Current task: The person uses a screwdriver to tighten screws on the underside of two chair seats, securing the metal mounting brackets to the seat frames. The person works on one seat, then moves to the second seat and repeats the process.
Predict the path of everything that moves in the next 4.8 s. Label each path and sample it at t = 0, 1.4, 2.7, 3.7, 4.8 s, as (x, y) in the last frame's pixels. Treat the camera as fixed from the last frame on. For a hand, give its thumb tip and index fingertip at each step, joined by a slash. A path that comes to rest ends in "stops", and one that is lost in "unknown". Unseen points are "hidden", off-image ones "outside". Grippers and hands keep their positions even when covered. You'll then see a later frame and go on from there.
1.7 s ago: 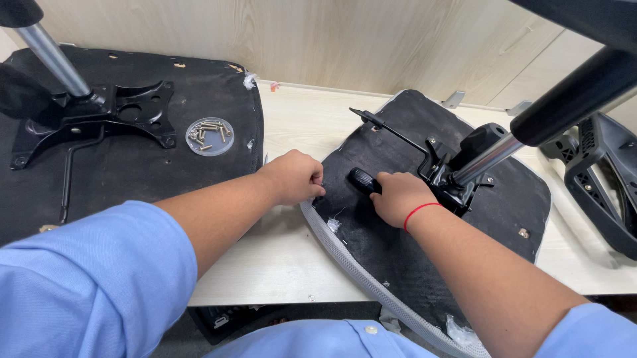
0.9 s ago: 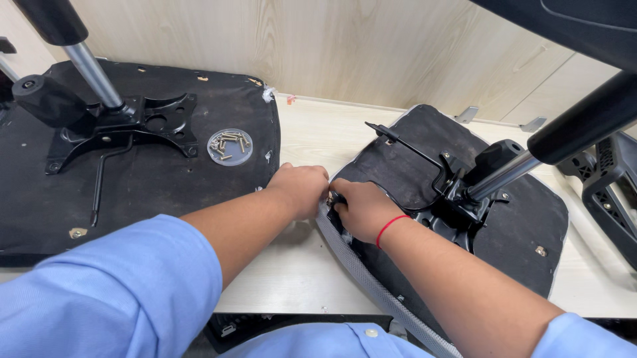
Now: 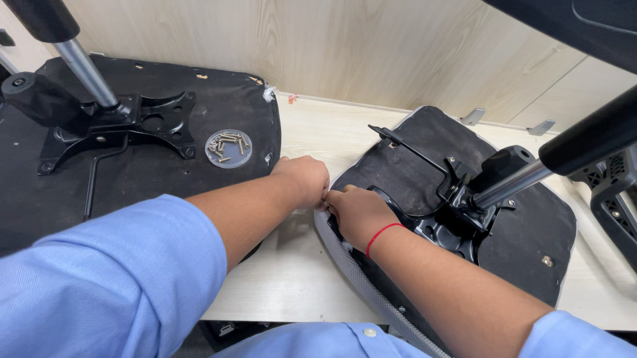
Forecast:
left hand: (319, 211)/(317, 202) (322, 211)/(330, 200) (319, 215)/(331, 194) (320, 213)/(329, 199) (317, 206)/(325, 196)

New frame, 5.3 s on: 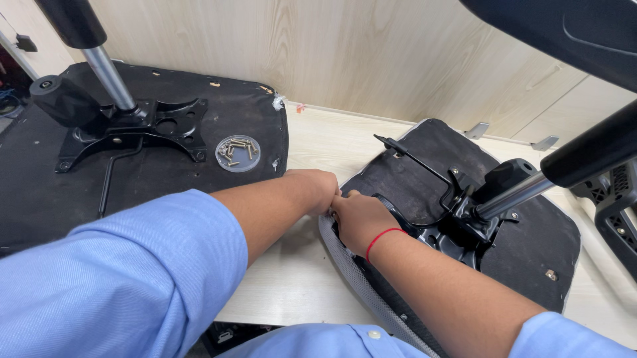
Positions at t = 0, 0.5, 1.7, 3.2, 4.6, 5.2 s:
black-handled screwdriver: hidden hidden (380, 198) (373, 170) (367, 166) (365, 161)
left hand: (320, 209)/(332, 204) (323, 208)/(332, 203) (336, 216)/(336, 212) (341, 216)/(342, 211) (363, 188)/(363, 174) (374, 179)/(374, 147)
right hand: (343, 218)/(333, 207) (341, 218)/(333, 207) (382, 200)/(386, 187) (366, 169)/(389, 134) (382, 151)/(372, 143) (383, 150)/(365, 138)

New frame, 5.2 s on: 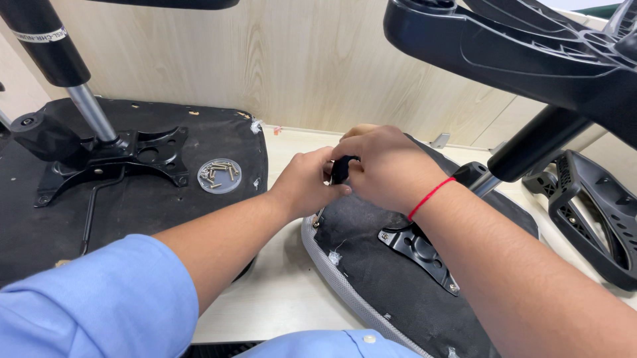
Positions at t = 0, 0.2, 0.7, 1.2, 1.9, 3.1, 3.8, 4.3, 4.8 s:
black-handled screwdriver: (337, 177) (343, 178) (348, 175) (343, 176) (339, 175) (348, 188) (336, 184) (336, 186) (340, 189)
left hand: (348, 193)/(346, 164) (355, 191)/(353, 154) (352, 185)/(355, 157) (353, 189)/(344, 157) (342, 191)/(345, 163) (349, 207)/(346, 192) (344, 206)/(346, 187) (339, 204)/(344, 178) (339, 197)/(347, 173)
right hand: (351, 166)/(335, 156) (352, 159)/(346, 155) (359, 155)/(352, 149) (353, 158)/(344, 155) (351, 161)/(347, 154) (349, 161)/(371, 168) (338, 182)/(345, 166) (344, 172)/(349, 162) (346, 177)/(342, 163)

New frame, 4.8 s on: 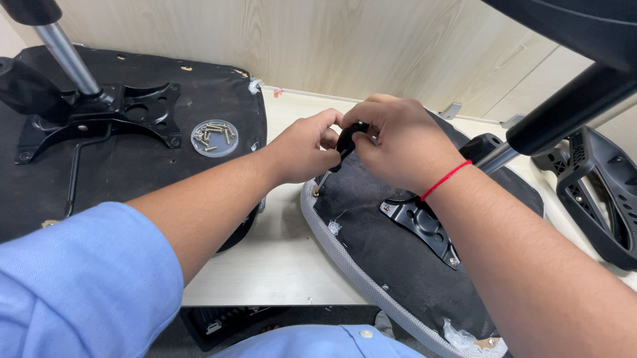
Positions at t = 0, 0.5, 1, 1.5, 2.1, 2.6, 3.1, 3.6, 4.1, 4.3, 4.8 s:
left hand: (340, 160)/(351, 134) (344, 160)/(360, 141) (348, 162)/(356, 134) (352, 174)/(361, 140) (350, 174)/(360, 143) (355, 173)/(355, 136) (348, 172)/(351, 134) (346, 170)/(353, 140) (343, 171)/(337, 152) (339, 173)/(333, 156) (337, 171)/(338, 155)
right hand: (351, 136)/(347, 121) (354, 138)/(356, 123) (350, 126)/(362, 119) (347, 124)/(371, 133) (347, 131)/(371, 146) (348, 136)/(364, 132) (360, 137)/(357, 123) (343, 122)/(378, 144) (351, 139)/(350, 132) (349, 138)/(348, 125) (346, 137)/(358, 128)

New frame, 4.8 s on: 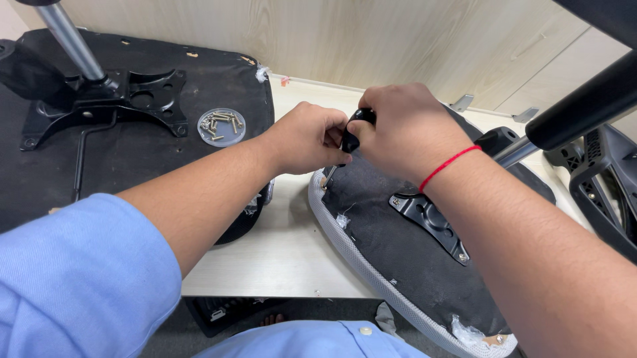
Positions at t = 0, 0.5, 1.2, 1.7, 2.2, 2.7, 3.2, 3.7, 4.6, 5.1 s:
black-handled screwdriver: (347, 142) (351, 146) (351, 143) (346, 139) (349, 144) (345, 134) (356, 147) (438, 172) (499, 149) (529, 146)
gray-edged chair seat with base: (437, 217) (437, 217) (437, 217) (437, 217) (437, 217) (437, 217) (437, 217) (439, 209) (473, 195) (493, 195)
left hand: (346, 162)/(346, 145) (352, 170)/(346, 148) (352, 165)/(365, 144) (348, 164)/(358, 149) (351, 164)/(357, 150) (347, 159)/(351, 148) (340, 180)/(354, 140) (319, 226)/(334, 171) (362, 250)/(377, 213) (419, 266)/(419, 228)
right hand: (357, 127)/(368, 117) (360, 134)/(381, 133) (367, 132)/(386, 139) (354, 126)/(378, 135) (362, 131)/(384, 134) (347, 116)/(376, 126) (349, 145)/(373, 139) (476, 144)/(471, 157) (540, 120)/(534, 122) (559, 124)/(556, 125)

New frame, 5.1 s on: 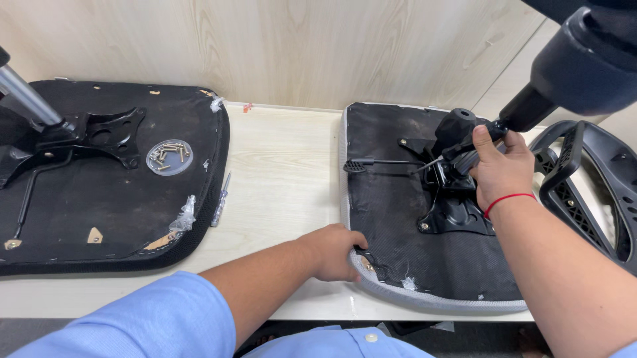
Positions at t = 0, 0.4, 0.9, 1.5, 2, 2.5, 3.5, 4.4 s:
black-handled screwdriver: (458, 151) (459, 149) (473, 155) (378, 167) (220, 210) (218, 209) (238, 207) (241, 200)
gray-edged chair seat with base: (443, 202) (439, 197) (451, 198) (458, 199) stops
black chair seat with base: (85, 171) (85, 171) (85, 171) (85, 171) (85, 171) (90, 181) (116, 179) (121, 177)
left hand: (355, 280)/(361, 240) (361, 251)/(357, 208) (383, 253)/(374, 216) (244, 164)/(238, 159) outside outside (16, 186)/outside (13, 176)/outside
right hand: (478, 128)/(482, 129) (482, 127)/(485, 128) (500, 126)/(500, 127) (373, 126)/(383, 137) (196, 210)/(209, 203) (196, 215)/(207, 197) (219, 220)/(233, 196) (224, 212)/(242, 194)

